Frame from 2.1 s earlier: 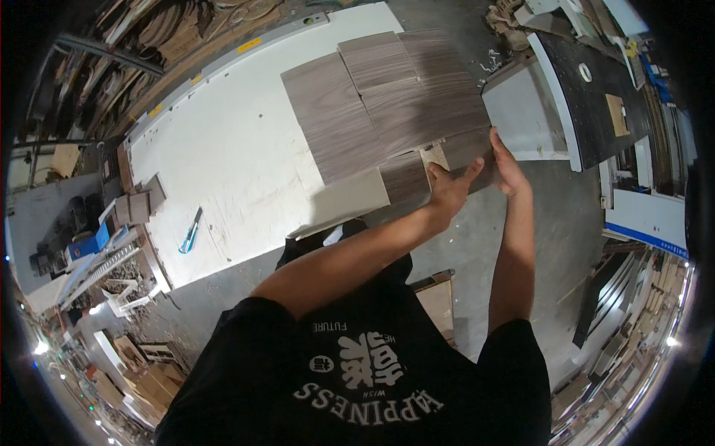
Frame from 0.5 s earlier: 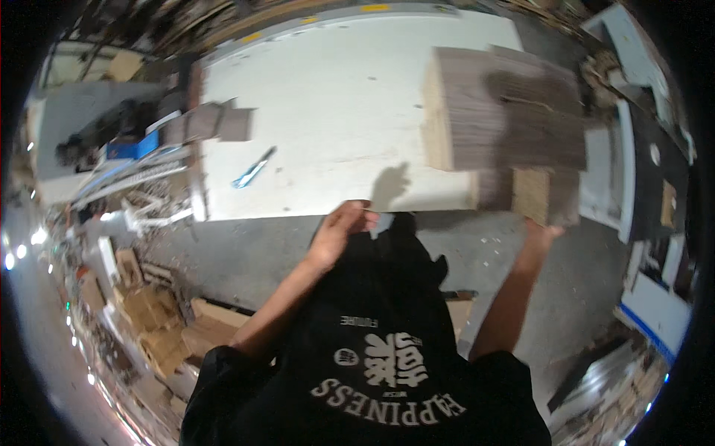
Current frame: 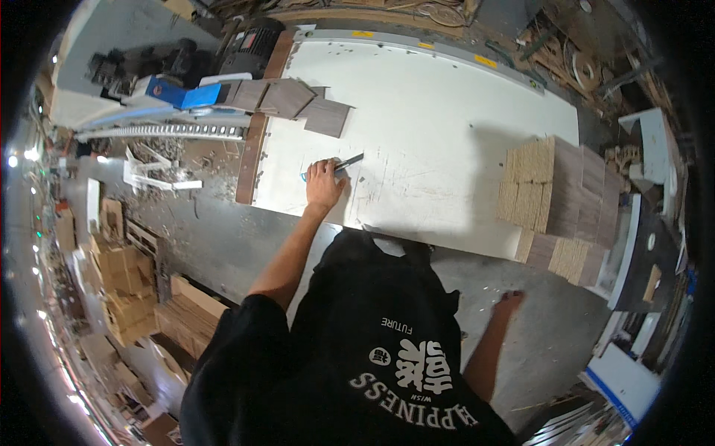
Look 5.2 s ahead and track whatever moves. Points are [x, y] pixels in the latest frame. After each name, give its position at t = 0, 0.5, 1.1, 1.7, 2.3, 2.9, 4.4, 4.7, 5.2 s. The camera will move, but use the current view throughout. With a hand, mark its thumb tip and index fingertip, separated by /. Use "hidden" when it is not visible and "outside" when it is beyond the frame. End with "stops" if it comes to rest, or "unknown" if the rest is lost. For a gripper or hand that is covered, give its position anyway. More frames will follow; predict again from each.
blue utility knife: [334, 167] [349, 221] [301, 179] stops
stack of small grey laminated chipboard pieces: [324, 116] [324, 116] [324, 116] [329, 112] [351, 130] stops
left hand: [340, 176]/[331, 159] [347, 223]/[358, 214] [303, 136]/[296, 106] [332, 134]/[354, 97] [341, 155]/[365, 109] [309, 121]/[325, 83] [281, 117]/[301, 78] [328, 135]/[346, 89] [288, 125]/[307, 82]
right hand: [518, 288]/[514, 284] [407, 238]/[419, 229] [377, 237]/[394, 211] [406, 269]/[419, 261] [395, 249]/[423, 230] [276, 182]/[285, 166] [318, 245]/[330, 231] [335, 241]/[349, 226] [368, 256]/[383, 239]

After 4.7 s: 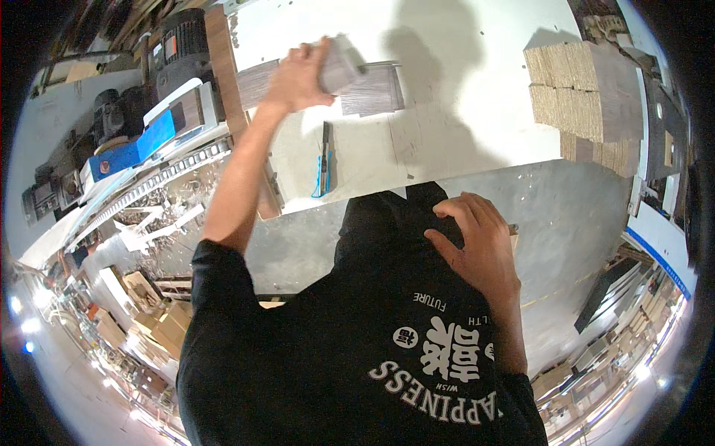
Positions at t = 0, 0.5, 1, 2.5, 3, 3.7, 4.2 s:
stack of small grey laminated chipboard pieces: [371, 89] [371, 89] [366, 83] [400, 116] [452, 191] [407, 194] [405, 194]
left hand: [327, 100]/[322, 40] [269, 111]/[265, 53] [367, 111]/[361, 52] [402, 119]/[378, 97] [461, 194]/[434, 186] [433, 179]/[377, 197] [432, 178]/[377, 203]
right hand: [430, 233]/[442, 214] [456, 224]/[464, 201] [437, 211]/[444, 188] [412, 115]/[409, 107] [457, 187]/[425, 158] [437, 178]/[380, 152] [433, 172]/[375, 150]

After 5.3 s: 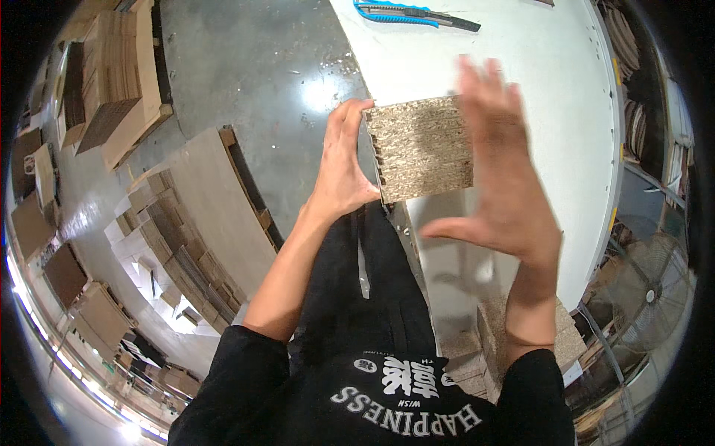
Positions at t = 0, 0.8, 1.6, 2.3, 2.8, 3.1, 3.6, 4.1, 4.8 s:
blue utility knife: [414, 14] [421, 31] [359, 92] [366, 132] [389, 211] [381, 210] [374, 207] [368, 180] [365, 147]
stack of small grey laminated chipboard pieces: [421, 148] [406, 154] [408, 155] [406, 150] [402, 148] [401, 148] [399, 146] [403, 148] [404, 154]
left hand: [403, 186]/[368, 104] [409, 40]/[406, 27] [368, 109]/[347, 106] [363, 140]/[340, 125] [387, 233]/[369, 195] [376, 230]/[363, 188] [369, 225]/[356, 185] [361, 199]/[353, 157] [359, 168]/[350, 126]
right hand: [426, 219]/[462, 78] [403, 187]/[410, 104] [399, 174]/[403, 103] [401, 169]/[402, 101] [402, 176]/[405, 98] [404, 175]/[406, 100] [397, 175]/[407, 98] [395, 180]/[407, 86] [388, 184]/[389, 93]

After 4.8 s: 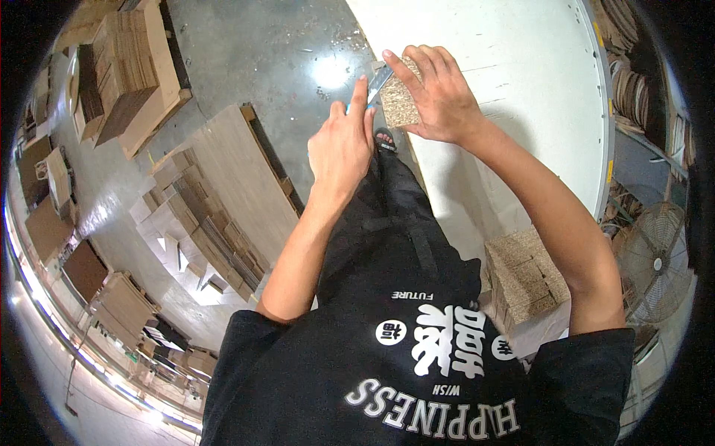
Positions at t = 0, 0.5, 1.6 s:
blue utility knife: [372, 91] [369, 79] [404, 1]
left hand: [369, 110]/[360, 80] [367, 96]/[360, 66] [388, 128]/[369, 54]

